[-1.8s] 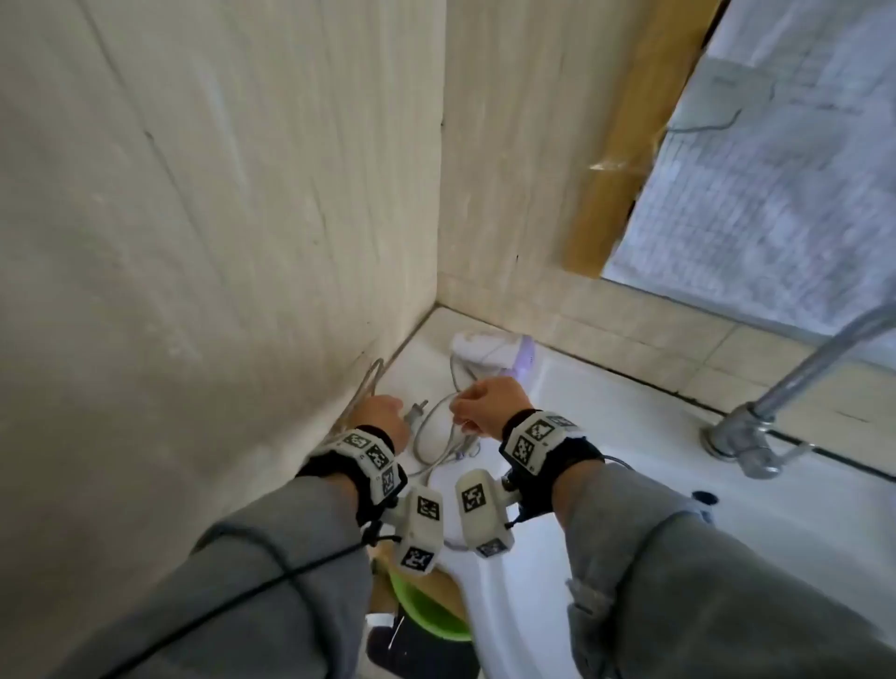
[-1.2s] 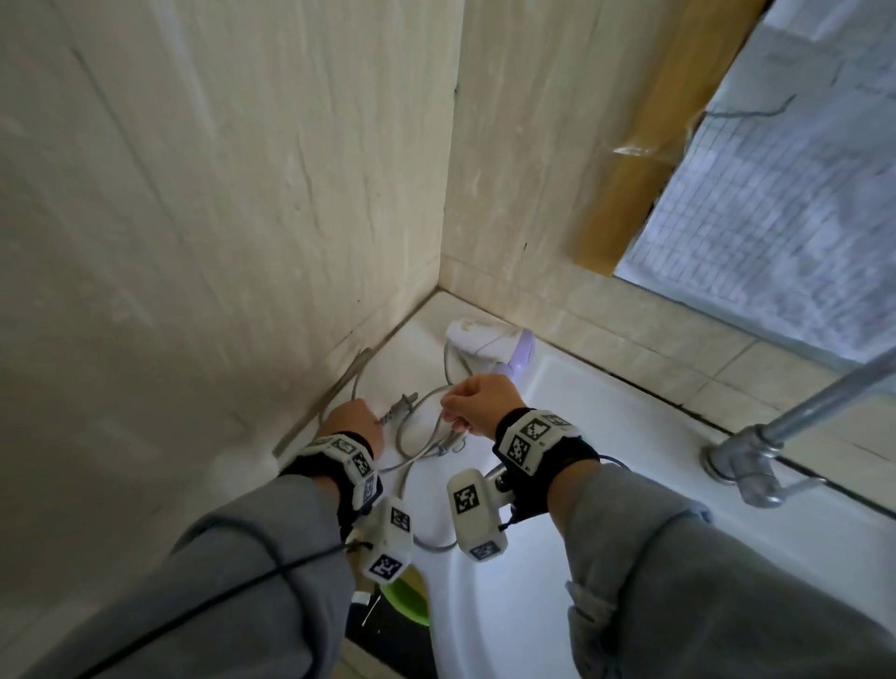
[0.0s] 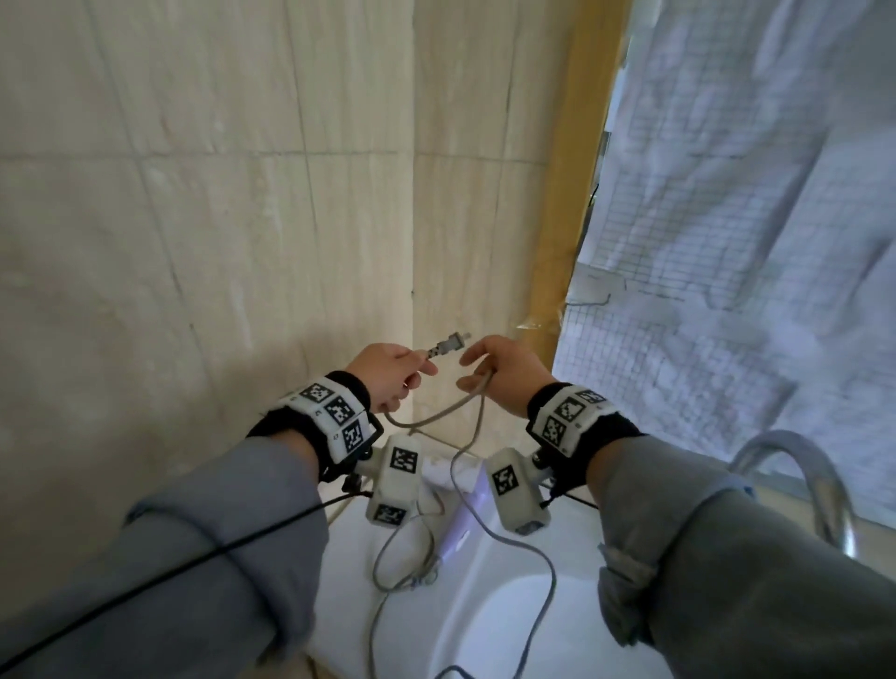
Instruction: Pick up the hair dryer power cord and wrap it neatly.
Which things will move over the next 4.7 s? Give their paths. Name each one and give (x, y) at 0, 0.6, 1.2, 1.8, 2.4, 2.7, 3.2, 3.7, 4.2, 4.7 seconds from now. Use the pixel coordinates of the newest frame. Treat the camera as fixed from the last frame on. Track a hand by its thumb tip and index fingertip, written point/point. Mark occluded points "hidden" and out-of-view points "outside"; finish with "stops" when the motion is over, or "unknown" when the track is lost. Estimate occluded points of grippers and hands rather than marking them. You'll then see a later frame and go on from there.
gray power cord with plug: (459, 420) (470, 387) (457, 378) (484, 359) (441, 367) (447, 385) (432, 415) (438, 352) (487, 375) (444, 364)
left hand: (425, 351)/(435, 375) (461, 349)/(450, 364) (439, 336)/(436, 347) (468, 381)/(467, 350) (444, 334)/(463, 347) (381, 296)/(388, 307) (366, 275)/(378, 294) (433, 276)/(437, 297) (469, 367)/(457, 390) (449, 327)/(458, 353)
right hand: (458, 379)/(463, 365) (469, 374)/(477, 390) (459, 371)/(475, 410) (474, 354)/(486, 385) (449, 369)/(463, 359) (469, 440)/(471, 438) (449, 444)/(419, 428) (496, 453)/(501, 455) (497, 365)/(503, 381) (457, 330)/(460, 327)

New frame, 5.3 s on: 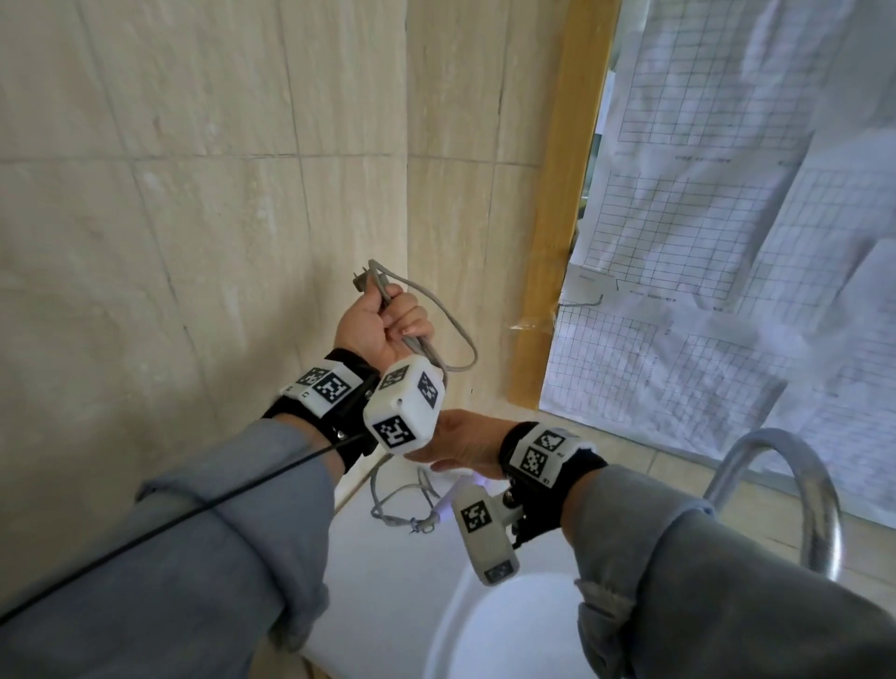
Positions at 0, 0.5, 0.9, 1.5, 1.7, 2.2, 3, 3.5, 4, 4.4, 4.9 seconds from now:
gray power cord with plug: (420, 325) (390, 310) (407, 344) (421, 376) (425, 378) (428, 391) (417, 354) (420, 334) (375, 308) (379, 365) (406, 376)
left hand: (376, 270)/(392, 294) (343, 248)/(355, 278) (379, 274)/(392, 323) (461, 377)/(438, 403) (472, 381)/(436, 403) (436, 358)/(429, 380) (387, 317)/(391, 349) (370, 290)/(385, 342) (325, 253)/(324, 308) (372, 327)/(365, 349) (422, 355)/(438, 365)
right hand: (403, 459)/(390, 436) (445, 416)/(458, 454) (471, 416)/(495, 451) (448, 388)/(453, 407) (455, 371)/(454, 388) (450, 366)/(450, 373) (450, 386)/(449, 352) (445, 373)/(455, 354) (456, 473)/(461, 479) (494, 375)/(493, 380) (426, 335)/(409, 332)

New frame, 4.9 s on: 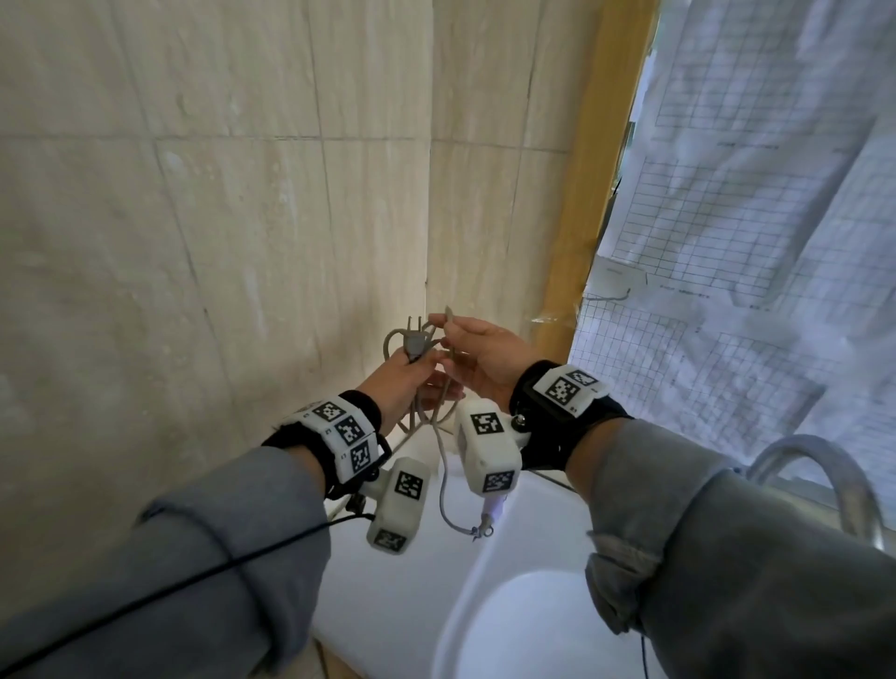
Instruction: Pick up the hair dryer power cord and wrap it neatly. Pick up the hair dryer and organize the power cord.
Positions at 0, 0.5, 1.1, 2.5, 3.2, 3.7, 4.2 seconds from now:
white and purple hair dryer: (491, 501) (491, 501) (491, 501) (465, 564) (458, 522) (447, 434) (521, 404)
gray power cord with plug: (424, 367) (432, 369) (442, 359) (422, 366) (417, 391) (412, 349) (421, 374)
left hand: (441, 347)/(456, 356) (422, 339)/(431, 356) (420, 316)/(425, 356) (444, 374)/(437, 387) (454, 415)/(462, 424) (446, 344)/(444, 371) (431, 346)/(426, 377)
right hand: (446, 326)/(428, 322) (408, 348)/(434, 326) (453, 342)/(454, 348) (466, 408)/(465, 413) (471, 401)/(449, 394) unknown

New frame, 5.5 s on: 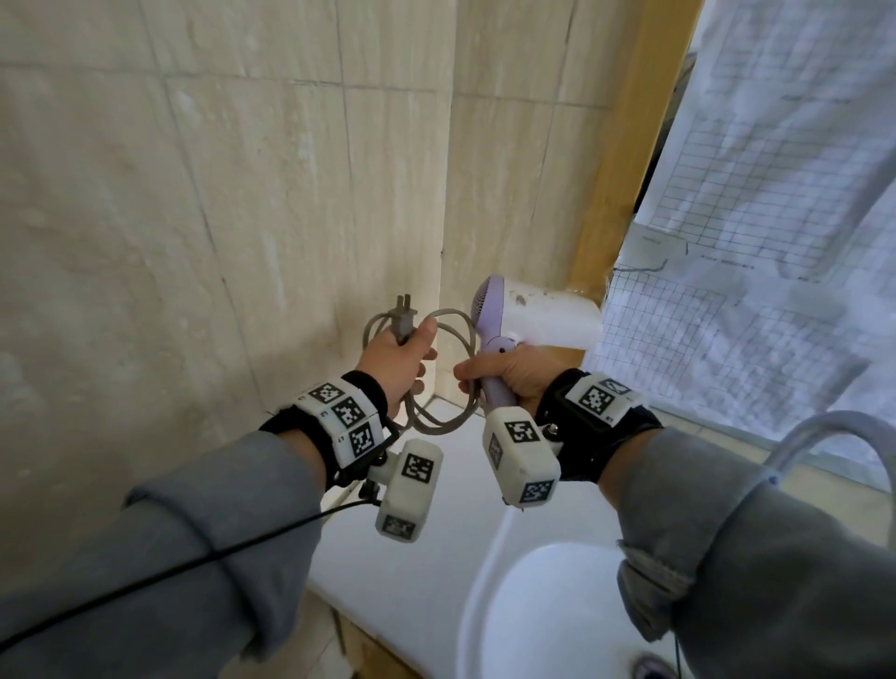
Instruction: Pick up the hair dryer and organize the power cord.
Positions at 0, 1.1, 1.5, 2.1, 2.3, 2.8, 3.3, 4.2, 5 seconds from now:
white and purple hair dryer: (518, 325) (555, 326) (575, 319) (590, 331) (589, 341) (639, 359) (752, 427) outside outside
gray power cord with plug: (427, 364) (409, 361) (466, 421) (497, 428) (506, 433) (518, 440) (594, 524) outside outside
left hand: (432, 313)/(433, 334) (431, 314)/(413, 337) (494, 364)/(473, 394) (507, 384)/(469, 386) (513, 394)/(485, 392) (573, 439)/(536, 409) (670, 543)/(640, 500) outside outside
right hand: (455, 379)/(466, 377) (491, 377)/(518, 379) (497, 367)/(499, 351) (513, 403)/(509, 356) (525, 426)/(516, 398) (553, 422)/(553, 408) (629, 501)/(626, 472) outside outside

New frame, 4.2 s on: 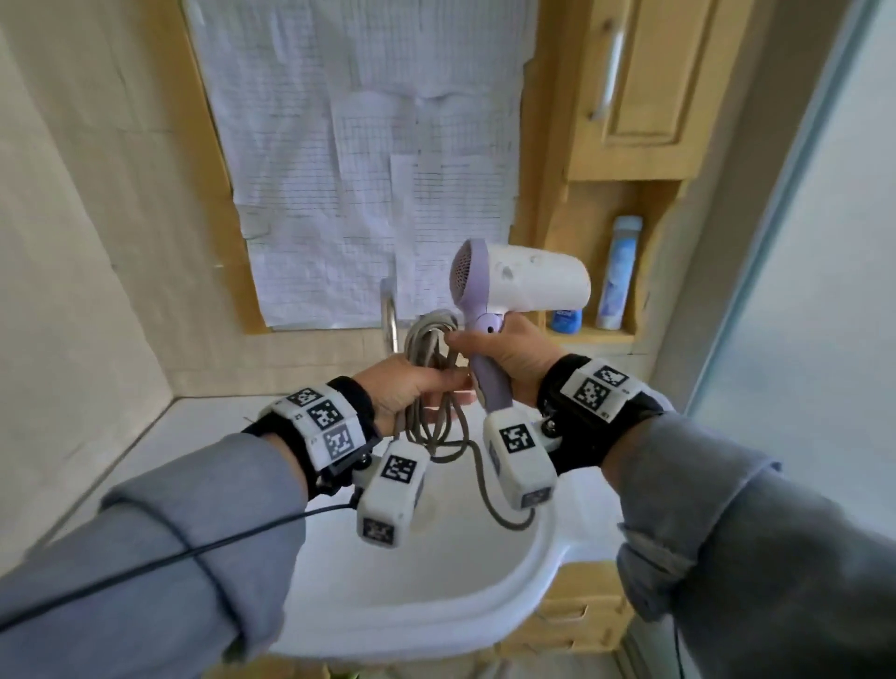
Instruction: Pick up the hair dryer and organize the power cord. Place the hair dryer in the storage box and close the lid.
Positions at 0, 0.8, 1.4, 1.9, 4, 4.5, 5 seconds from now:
white and purple hair dryer: (505, 287) (669, 359) (622, 420) (604, 456) (597, 452) stops
gray power cord with plug: (434, 381) (584, 356) (582, 387) (586, 382) (645, 444) (660, 471) (660, 471)
left hand: (467, 380)/(473, 379) (608, 373)/(597, 367) (593, 401)/(593, 412) (590, 396)/(592, 406) (582, 395)/(598, 390) unknown
right hand: (441, 340)/(454, 338) (633, 403)/(648, 399) (599, 434)/(607, 442) (606, 431)/(610, 443) (630, 449)/(648, 447) (608, 421)/(627, 421) (605, 427)/(611, 436)

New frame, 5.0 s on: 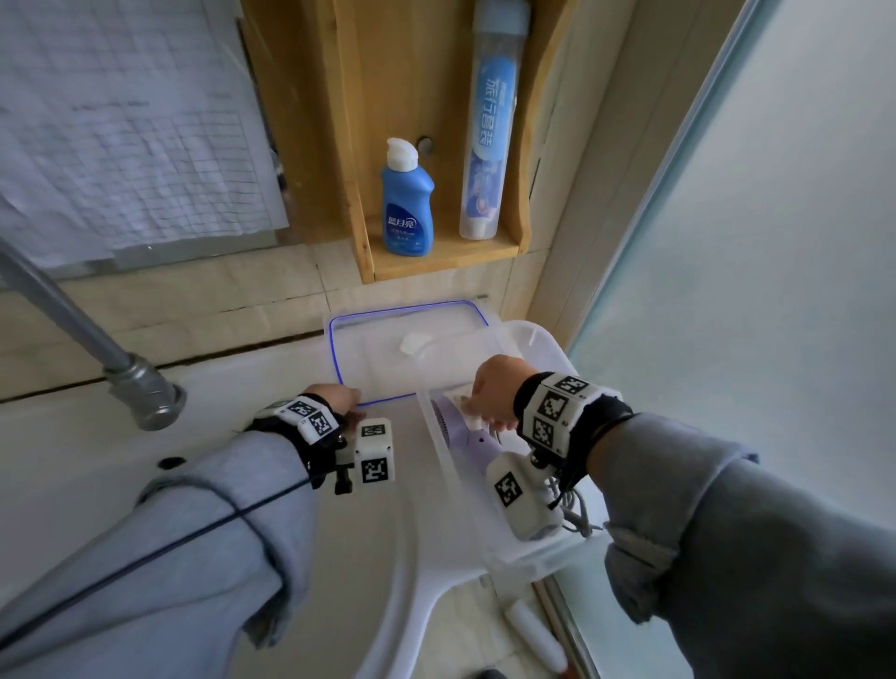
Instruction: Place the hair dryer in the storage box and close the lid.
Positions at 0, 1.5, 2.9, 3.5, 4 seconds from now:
white and purple hair dryer: (466, 431) (466, 431) (468, 430) (420, 361) (417, 359)
gray power cord with plug: (567, 507) (567, 507) (536, 448) (466, 363) (458, 359)
clear plastic storage box: (504, 455) (504, 455) (515, 457) (452, 369) (448, 369)
clear box lid with blue rim: (410, 350) (496, 511) (529, 426) (451, 336) (445, 331)
left hand: (358, 393)/(366, 399) (363, 587)/(387, 471) (489, 490)/(419, 420) (430, 385)/(372, 337) (421, 378)/(363, 335)
right hand: (472, 404)/(482, 411) (542, 322)/(508, 406) (589, 451)/(606, 452) (512, 361)/(538, 373) (510, 355)/(532, 376)

